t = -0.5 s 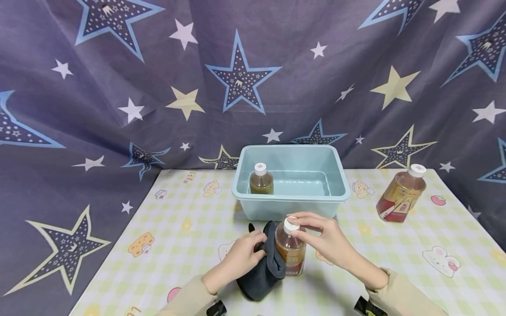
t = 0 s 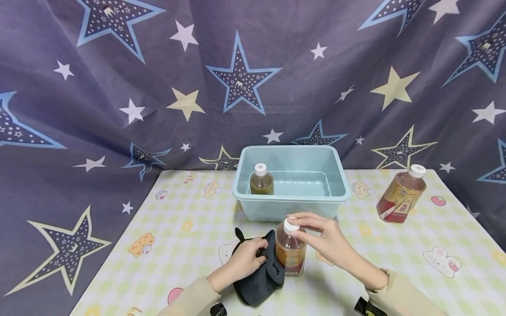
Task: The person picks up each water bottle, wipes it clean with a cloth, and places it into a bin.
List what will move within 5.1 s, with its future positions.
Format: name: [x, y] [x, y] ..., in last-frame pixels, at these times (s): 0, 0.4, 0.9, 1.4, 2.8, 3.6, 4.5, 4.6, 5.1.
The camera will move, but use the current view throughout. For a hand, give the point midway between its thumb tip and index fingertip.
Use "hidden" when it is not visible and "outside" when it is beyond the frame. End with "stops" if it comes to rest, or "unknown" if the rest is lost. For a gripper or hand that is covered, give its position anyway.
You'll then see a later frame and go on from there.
tea bottle with white cap: [291, 250] [291, 251] [292, 247] [295, 230] [293, 159] [294, 174] [293, 183] stops
right hand: [285, 227] [285, 227] [285, 224] [290, 203] [289, 124] [288, 149] [286, 166] stops

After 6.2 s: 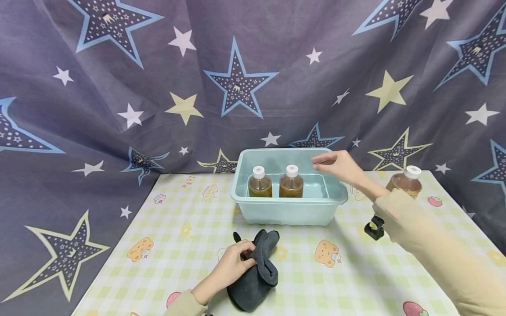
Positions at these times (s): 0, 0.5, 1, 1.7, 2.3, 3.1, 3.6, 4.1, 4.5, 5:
tea bottle with white cap: [404, 183] [404, 183] [404, 183] [404, 183] [397, 196] [396, 205] [382, 208] [357, 214] [336, 224] [316, 235]
right hand: [305, 163] [339, 162] [373, 161] [396, 163] [399, 171] [397, 174] [386, 178] [368, 186] [347, 195] [316, 206]

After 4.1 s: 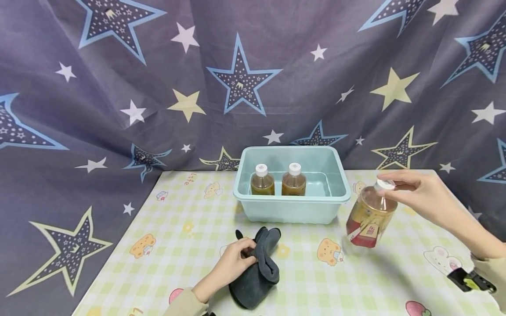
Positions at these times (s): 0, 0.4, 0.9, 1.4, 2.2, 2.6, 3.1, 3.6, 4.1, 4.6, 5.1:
dark gray cloth: [257, 273] [257, 273] [257, 273] [257, 272] [257, 272] [258, 267] [260, 257] [264, 253] [264, 258] [264, 265] [262, 274]
tea bottle with white cap: [372, 215] [350, 224] [324, 234] [305, 244] [295, 247] stops
left hand: [253, 254] [253, 254] [253, 254] [253, 253] [253, 253] [251, 249] [249, 240] [257, 233] [260, 237] [261, 244] [259, 252]
right hand: [372, 185] [351, 194] [320, 205] [300, 215] [287, 221] [284, 224] stops

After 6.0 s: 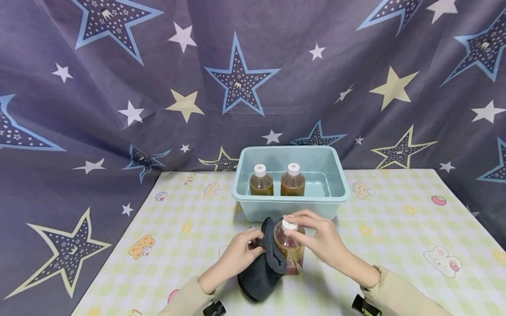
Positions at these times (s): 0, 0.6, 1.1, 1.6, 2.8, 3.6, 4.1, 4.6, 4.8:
dark gray cloth: [263, 266] [263, 261] [262, 268] [261, 275] [263, 258] [261, 270] [260, 274] [255, 271] [252, 269]
left hand: [259, 245] [258, 240] [259, 247] [258, 253] [259, 238] [258, 249] [258, 252] [251, 250] [249, 250]

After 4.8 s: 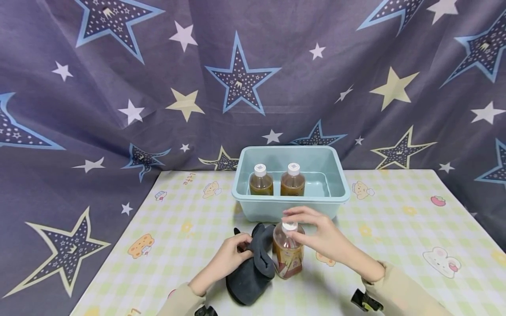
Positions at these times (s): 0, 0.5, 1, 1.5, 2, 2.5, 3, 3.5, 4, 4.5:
dark gray cloth: [252, 269] [252, 268] [252, 268] [253, 269] [255, 265] [260, 258] [264, 262] [263, 269] [260, 276] [260, 277]
left hand: [248, 249] [247, 249] [248, 248] [248, 249] [249, 246] [254, 239] [258, 243] [259, 248] [258, 253] [258, 253]

